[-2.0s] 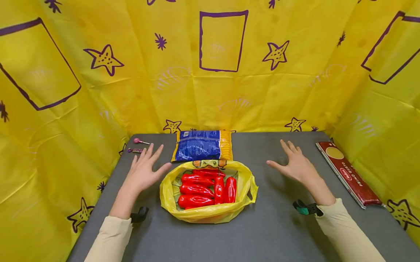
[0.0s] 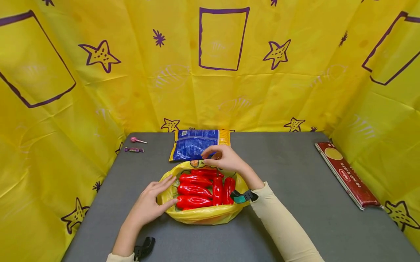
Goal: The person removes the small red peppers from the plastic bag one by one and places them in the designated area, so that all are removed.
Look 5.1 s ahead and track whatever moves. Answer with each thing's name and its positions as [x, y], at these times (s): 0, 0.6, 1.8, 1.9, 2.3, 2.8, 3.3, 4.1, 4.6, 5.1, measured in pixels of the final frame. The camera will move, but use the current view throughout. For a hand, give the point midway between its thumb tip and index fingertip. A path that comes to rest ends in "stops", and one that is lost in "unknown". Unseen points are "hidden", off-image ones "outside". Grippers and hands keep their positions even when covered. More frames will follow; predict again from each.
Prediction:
small red pepper: [205, 172] [201, 172] [201, 171] [201, 171] [201, 169] [203, 168] [206, 165] [214, 157] [223, 152] [246, 153]
right hand: [200, 161] [194, 172] [192, 173] [192, 173] [191, 170] [193, 167] [195, 163] [203, 153] [215, 146] [244, 144]

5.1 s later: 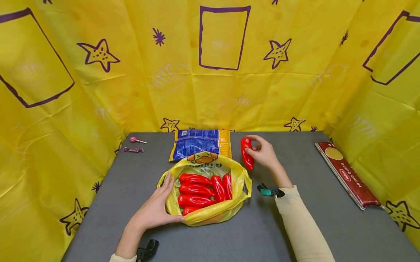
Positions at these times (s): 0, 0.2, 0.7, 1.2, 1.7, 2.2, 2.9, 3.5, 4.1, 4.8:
right hand: [244, 144] [249, 150] [246, 153] [247, 153] [247, 152] [251, 143] [222, 138] [194, 145] [183, 170] [184, 176]

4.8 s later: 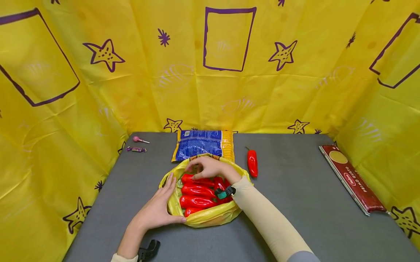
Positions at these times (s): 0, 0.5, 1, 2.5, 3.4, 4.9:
small red pepper: [198, 180] [198, 181] [198, 180] [205, 175] [211, 174] [260, 161]
right hand: [186, 177] [185, 180] [183, 180] [193, 175] [198, 169] [258, 150]

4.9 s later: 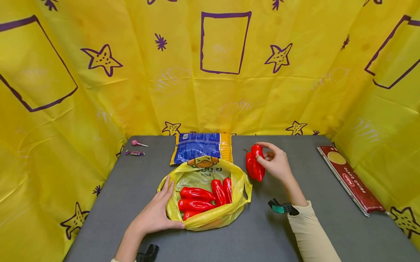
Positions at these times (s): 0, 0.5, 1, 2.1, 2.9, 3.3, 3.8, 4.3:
small red pepper: [258, 162] [268, 163] [267, 166] stops
right hand: [256, 151] [268, 153] [268, 157] [266, 158] [270, 157] [268, 157] [272, 154] [260, 146]

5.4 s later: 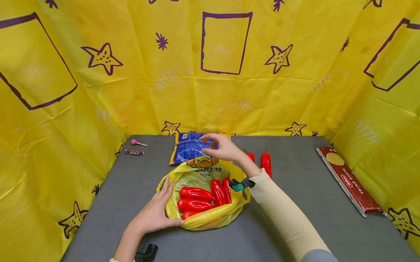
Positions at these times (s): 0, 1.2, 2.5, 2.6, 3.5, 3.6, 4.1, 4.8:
small red pepper: [196, 194] [196, 194] [198, 191] [199, 191] [203, 188] [203, 186] [205, 181] [221, 176]
right hand: [198, 147] [182, 188] [182, 192] [183, 191] [186, 186] [187, 184] [191, 175] [211, 165]

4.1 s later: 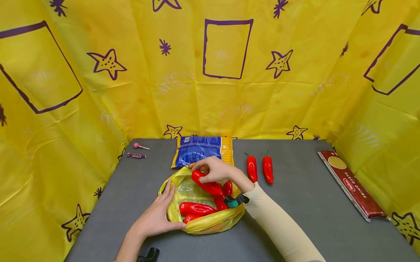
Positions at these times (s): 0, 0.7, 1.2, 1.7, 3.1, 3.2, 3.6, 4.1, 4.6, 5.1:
small red pepper: [207, 183] [223, 179] [242, 175] [269, 168] [282, 171] stops
right hand: [193, 178] [213, 168] [235, 163] [266, 156] [283, 161] [280, 162] [282, 162] stops

